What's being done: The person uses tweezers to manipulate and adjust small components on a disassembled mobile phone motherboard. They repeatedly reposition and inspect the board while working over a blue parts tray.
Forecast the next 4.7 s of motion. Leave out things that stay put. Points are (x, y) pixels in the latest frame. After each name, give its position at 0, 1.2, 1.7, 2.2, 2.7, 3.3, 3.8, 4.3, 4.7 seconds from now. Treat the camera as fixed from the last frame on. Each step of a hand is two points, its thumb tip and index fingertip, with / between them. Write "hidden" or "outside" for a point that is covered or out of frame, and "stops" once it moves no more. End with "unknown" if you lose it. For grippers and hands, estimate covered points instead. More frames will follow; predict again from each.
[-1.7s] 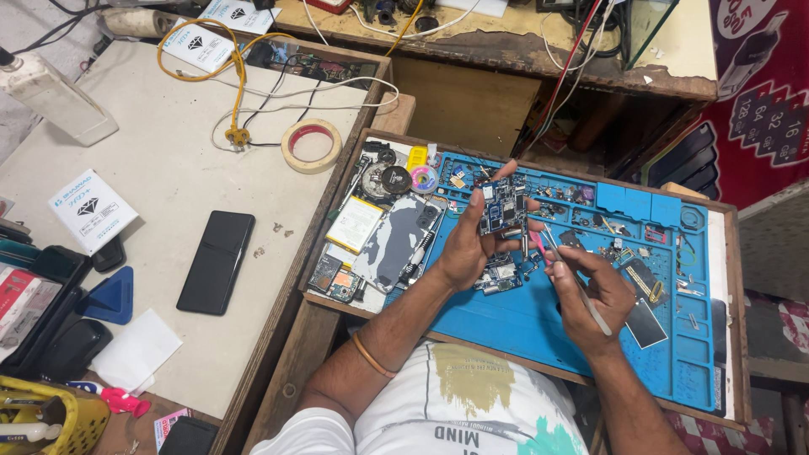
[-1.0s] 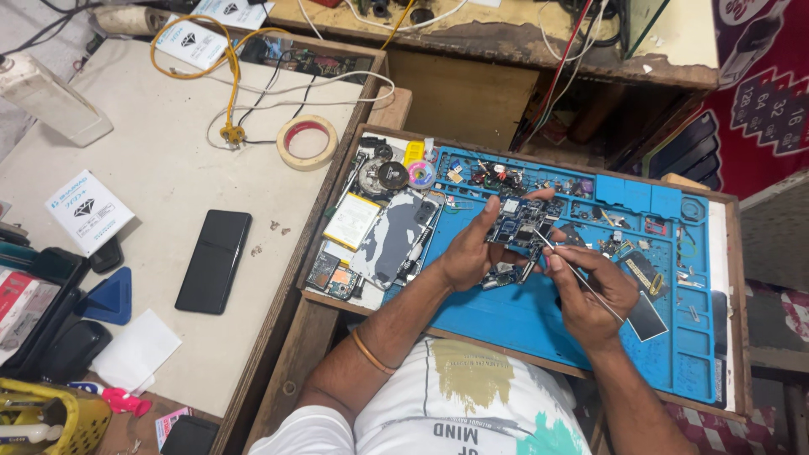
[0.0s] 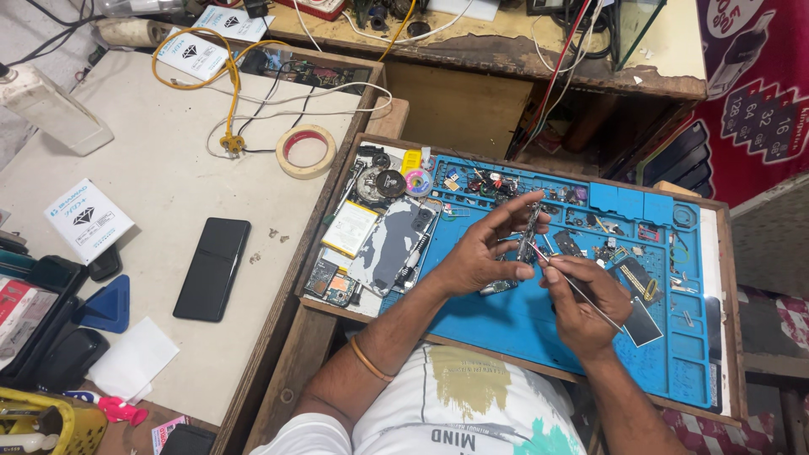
blue phone motherboard with narrow arm: (528, 231) (523, 229) (524, 232) (518, 226) (513, 223) (501, 217) (520, 213) (519, 207) (528, 204)
silver metal tweezers: (578, 289) (560, 302) (560, 296) (566, 295) (569, 290) (561, 289) (586, 288) (573, 285) (584, 281)
left hand: (530, 280)/(535, 197) (512, 247)/(535, 203) (492, 218)/(545, 218) (485, 203)/(543, 212) (482, 201)/(541, 208) (461, 197)/(531, 208) (484, 199)/(512, 214) (480, 196)/(507, 208) (478, 196)/(508, 206)
right hand: (552, 270)/(554, 262) (535, 278)/(540, 268) (536, 276)/(540, 266) (542, 274)/(545, 264) (544, 267)/(548, 257) (530, 267)/(529, 260) (553, 255)/(546, 258) (534, 261)/(546, 253) (550, 253)/(551, 252)

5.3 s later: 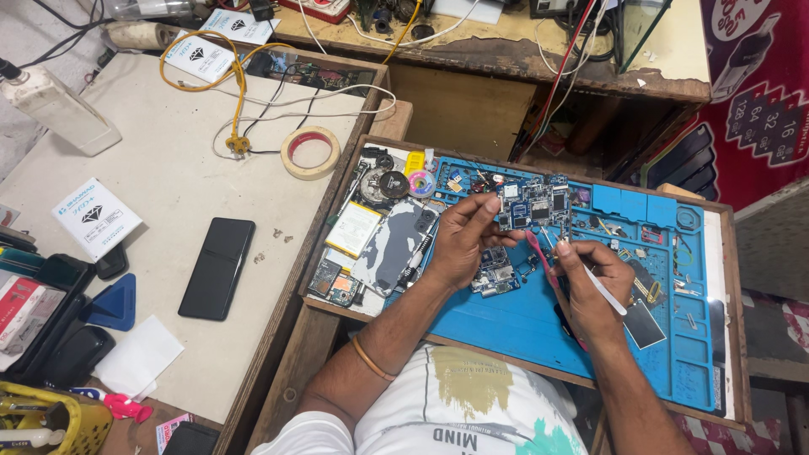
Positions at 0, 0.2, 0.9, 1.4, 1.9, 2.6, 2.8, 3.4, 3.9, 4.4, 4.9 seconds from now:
blue phone motherboard with narrow arm: (535, 203) (532, 202) (536, 202) (536, 202) (535, 203) (557, 202) (550, 203) (523, 208) (508, 213) stops
silver metal tweezers: (594, 279) (590, 280) (590, 277) (591, 279) (591, 280) (600, 285) (601, 285) (591, 283) (573, 274) (563, 276) (566, 276)
left hand: (493, 202)/(509, 204) (492, 203)/(500, 203) (497, 212)/(503, 204) (499, 211)/(506, 179) (497, 207)/(506, 181) (527, 228)/(529, 164) (523, 240)/(523, 170) (503, 246)/(489, 185) (499, 248)/(471, 196) (499, 252)/(471, 205) (499, 249)/(480, 192)
right hand: (561, 248)/(557, 250) (558, 248)/(554, 252) (565, 245)/(559, 247) (565, 245)/(559, 249) (564, 247)/(559, 250) (564, 252)/(555, 259) (562, 254)/(555, 260) (555, 251)/(548, 253) (550, 248)/(556, 240) stops

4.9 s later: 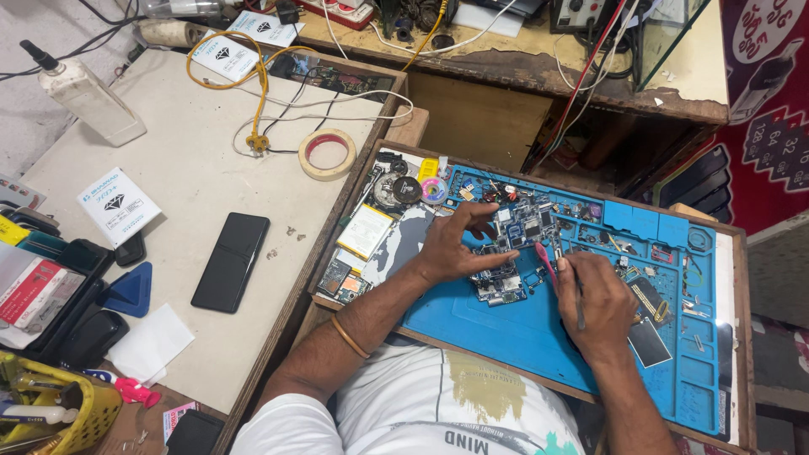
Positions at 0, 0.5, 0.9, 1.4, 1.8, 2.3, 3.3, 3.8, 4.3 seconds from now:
silver metal tweezers: (579, 292) (584, 289) (580, 290) (571, 293) (568, 297) (566, 295) (580, 291) (586, 291) (597, 292)
left hand: (513, 261)/(495, 205) (494, 225)/(494, 207) (494, 222)/(494, 202) (486, 213)/(489, 193) (490, 215)/(495, 195) (489, 214)/(492, 191) (494, 227)/(491, 204) stops
right hand: (563, 262)/(565, 263) (566, 259)/(569, 257) (558, 263)/(561, 262) (540, 272)/(550, 268) (537, 273)/(543, 272) (532, 274)/(540, 275) (557, 265)/(558, 265) (551, 268)/(568, 265) (556, 269)/(558, 271)

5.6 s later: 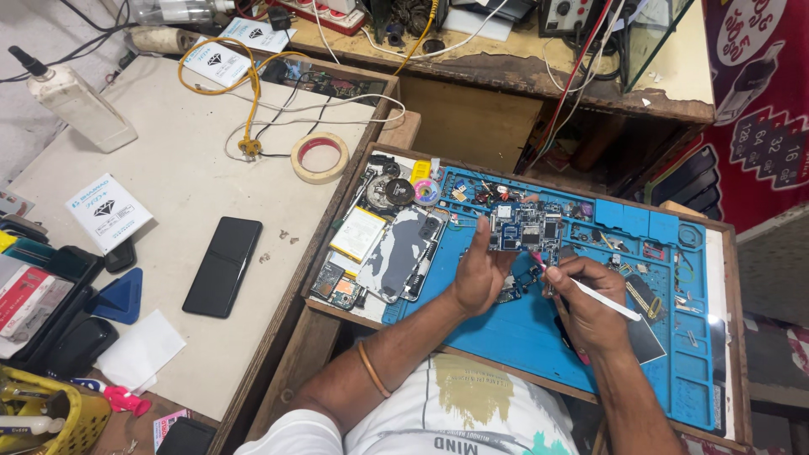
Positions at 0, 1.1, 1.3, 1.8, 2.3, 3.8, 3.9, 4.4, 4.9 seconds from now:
blue phone motherboard with narrow arm: (526, 227) (520, 229) (526, 235) (530, 240) (524, 231) (518, 228) (523, 231) (529, 238) (536, 243)
silver metal tweezers: (595, 294) (578, 292) (572, 291) (580, 290) (572, 300) (579, 294) (572, 299) (588, 292) (599, 294)
left hand: (480, 212)/(531, 199) (478, 207)/(536, 194) (488, 212)/(543, 202) (493, 214)/(550, 209) (486, 211)/(532, 191) (486, 220)/(539, 220) (487, 216)/(544, 223) (493, 215)/(552, 229) (509, 226)/(558, 240)
right hand: (551, 274)/(551, 278) (569, 275)/(575, 254) (558, 274)/(559, 258) (560, 274)/(559, 258) (549, 277)/(548, 263) (558, 278)/(561, 262) (552, 279)/(555, 264) (560, 272)/(562, 260) (569, 272)/(571, 263)

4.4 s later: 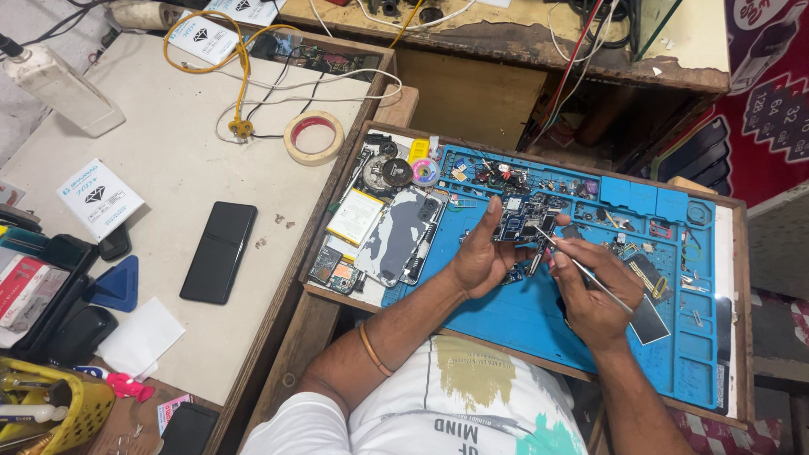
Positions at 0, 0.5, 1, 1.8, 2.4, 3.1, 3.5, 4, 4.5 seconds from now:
blue phone motherboard with narrow arm: (527, 220) (534, 226) (540, 222) (522, 215) (523, 215) (520, 216) (515, 210) (520, 210) (536, 197)
silver metal tweezers: (588, 274) (599, 276) (586, 281) (565, 284) (562, 285) (583, 279) (610, 269) (586, 274) (603, 269)
left hand: (490, 197)/(551, 211) (506, 209)/(556, 222) (521, 221)/(560, 223) (487, 205)/(542, 199) (484, 202)/(544, 200) (478, 199)/(545, 203) (468, 187)/(541, 189) (476, 194)/(541, 201) (492, 194)/(518, 203)
right hand: (559, 255)/(560, 242) (568, 255)/(570, 245) (560, 257)/(566, 247) (542, 262)/(548, 254) (539, 262)/(546, 257) (556, 255)/(562, 247) (590, 245)/(588, 230) (547, 251)/(541, 253) (566, 238)/(559, 245)

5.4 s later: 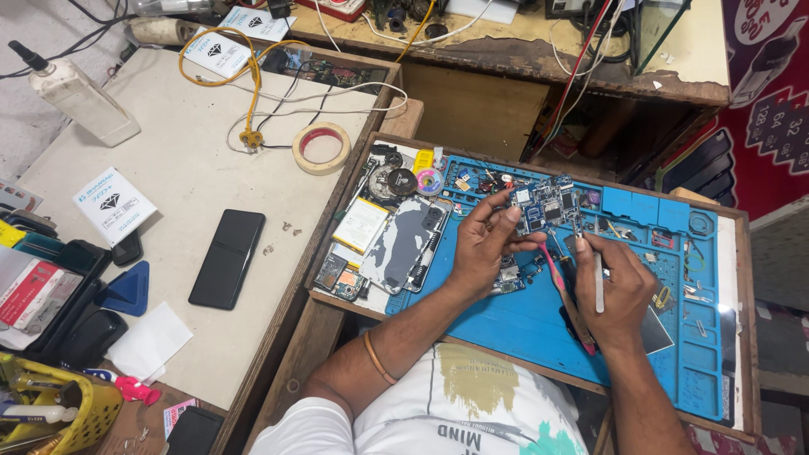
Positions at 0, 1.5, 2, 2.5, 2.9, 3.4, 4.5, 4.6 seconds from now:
blue phone motherboard with narrow arm: (545, 203) (446, 153) (411, 140) (401, 129) stops
silver metal tweezers: (598, 272) (492, 218) stops
left hand: (512, 212)/(519, 195) (441, 136)/(452, 121) (399, 129)/(408, 115) (385, 118)/(393, 103) stops
right hand: (581, 242)/(585, 235) outside outside outside outside outside outside outside

